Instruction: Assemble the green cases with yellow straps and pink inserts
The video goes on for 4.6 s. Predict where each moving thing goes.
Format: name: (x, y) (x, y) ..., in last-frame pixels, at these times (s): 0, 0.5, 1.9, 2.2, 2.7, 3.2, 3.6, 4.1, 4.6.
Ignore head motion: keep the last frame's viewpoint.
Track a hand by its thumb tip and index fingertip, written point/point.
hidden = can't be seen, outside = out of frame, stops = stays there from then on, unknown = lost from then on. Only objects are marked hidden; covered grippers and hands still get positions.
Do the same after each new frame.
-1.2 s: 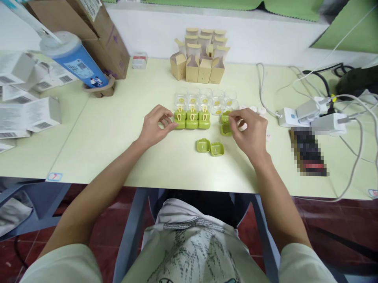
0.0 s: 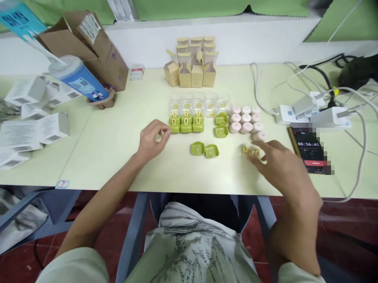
green plastic case: (197, 149) (196, 150) (201, 155) (203, 157) (202, 157) (202, 157) (202, 156) (204, 161) (203, 167)
yellow strap loop: (245, 150) (243, 152) (203, 154) hidden hidden hidden hidden hidden hidden
left hand: (171, 132)/(170, 134) (198, 153)/(201, 143) (204, 163)/(205, 138) (205, 162)/(207, 139) (204, 161)/(207, 139) (206, 162)/(207, 141) (210, 164)/(202, 139) (208, 167)/(208, 143) (201, 171)/(209, 165)
right hand: (250, 150)/(250, 143) (246, 152)/(245, 154) (210, 159)/(204, 160) (211, 157)/(204, 160) (209, 158)/(205, 161) (212, 156)/(204, 160) (210, 157)/(200, 162) (207, 155)/(214, 151) (211, 163)/(201, 155)

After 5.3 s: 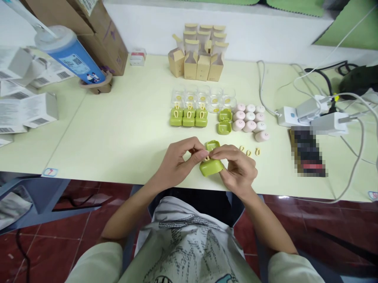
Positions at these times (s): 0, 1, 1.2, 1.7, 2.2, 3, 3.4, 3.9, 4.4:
green plastic case: (211, 167) (192, 140) (195, 142) (196, 144) (218, 135) (218, 115) (214, 118) stops
green plastic case: (213, 145) (213, 145) (209, 147) (204, 147) (199, 146) stops
green plastic case: (224, 128) (227, 143) (221, 152) (213, 151) stops
green plastic case: (225, 116) (226, 130) (222, 139) (227, 147) stops
yellow strap loop: (207, 157) (187, 132) (190, 134) (191, 137) hidden hidden hidden hidden (215, 108)
left hand: (215, 152)/(204, 161) (191, 131)/(185, 138) (193, 135)/(188, 140) (199, 139)/(191, 141) (199, 134)/(199, 134) (171, 111)/(165, 103) (173, 116)/(169, 110) (174, 113)/(169, 111) (170, 100)/(164, 98)
right hand: (213, 160)/(212, 158) (233, 135)/(227, 140) (223, 143)/(220, 146) (218, 152)/(220, 145) (220, 132)/(215, 128) (218, 120)/(214, 114) (217, 119)/(212, 116) (222, 119)/(214, 110) (219, 90)/(213, 88)

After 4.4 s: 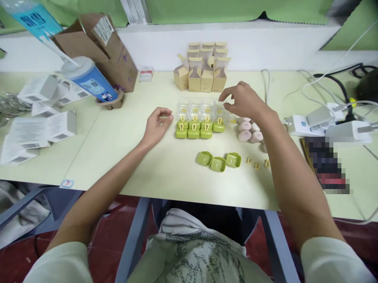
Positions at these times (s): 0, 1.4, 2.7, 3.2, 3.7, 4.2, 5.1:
yellow strap loop: (256, 165) (256, 165) (256, 165) (256, 165) (256, 165) (256, 165) (270, 158)
left hand: (176, 114)/(170, 112) (194, 103)/(193, 101) (187, 105)/(185, 107) (186, 107)/(186, 109) (185, 107)/(187, 109) (191, 102)/(187, 105) (204, 165)/(212, 152)
right hand: (223, 102)/(218, 100) (212, 101)/(208, 102) (238, 101)/(231, 103) (235, 110)/(232, 112) (237, 109)/(232, 112) (231, 101)/(225, 104) (266, 160)/(260, 155)

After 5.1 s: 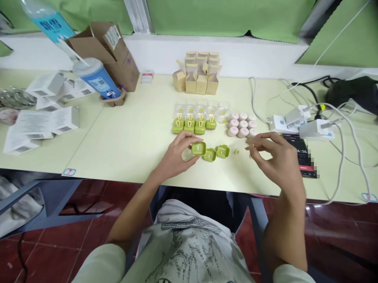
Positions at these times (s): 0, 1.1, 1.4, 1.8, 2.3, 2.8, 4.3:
green plastic case: (198, 148) (201, 154) (201, 155) (202, 156) (202, 155) (203, 154) (208, 163)
left hand: (197, 154)/(203, 142) (204, 159)/(211, 147) (205, 159)/(211, 147) (207, 161)/(212, 148) (208, 161)/(213, 148) (209, 160)/(213, 146) (207, 171)/(216, 153)
right hand: (247, 148)/(243, 145) (211, 159)/(202, 156) (209, 159)/(200, 158) (211, 159)/(200, 159) (213, 158)/(201, 160) (213, 159)/(204, 157) (205, 161)/(206, 146)

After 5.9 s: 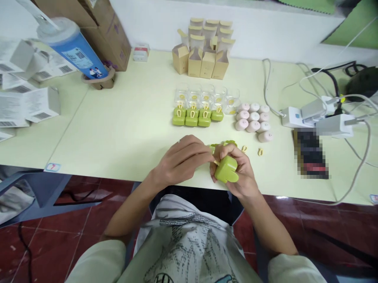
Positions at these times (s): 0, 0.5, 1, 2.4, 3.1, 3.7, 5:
green plastic case: (226, 170) (237, 145) (218, 126) stops
yellow strap loop: (216, 161) (239, 133) (220, 121) stops
left hand: (206, 159)/(214, 162) (189, 135)/(193, 133) (199, 128)/(201, 122) (196, 124)/(193, 116) (195, 128)/(193, 122) (211, 158)/(213, 145) (206, 154)/(222, 148)
right hand: (224, 172)/(222, 159) (238, 149)/(242, 138) (223, 129)/(219, 128) (221, 131)/(219, 117) (261, 138)/(253, 135) (258, 154)/(259, 152) (212, 152)/(208, 157)

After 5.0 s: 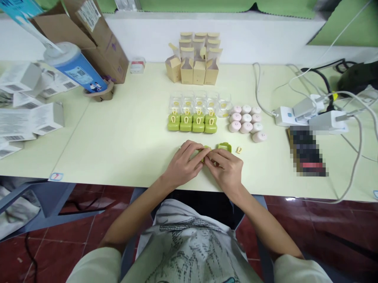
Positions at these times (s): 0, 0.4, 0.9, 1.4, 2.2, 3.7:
green plastic case: (205, 152) (206, 152) (206, 154) (213, 161) (202, 167) (199, 156)
yellow strap loop: hidden hidden hidden (204, 155) (196, 159) (194, 148)
left hand: (200, 157)/(214, 150) (202, 159)/(213, 151) (206, 159)/(212, 149) (209, 168)/(207, 148) (199, 152)/(194, 158) (194, 144)/(190, 148)
right hand: (205, 155)/(202, 160) (206, 155)/(201, 160) (203, 157)/(208, 146) (207, 160)/(209, 154) (202, 170)/(204, 162) (200, 157)/(198, 148)

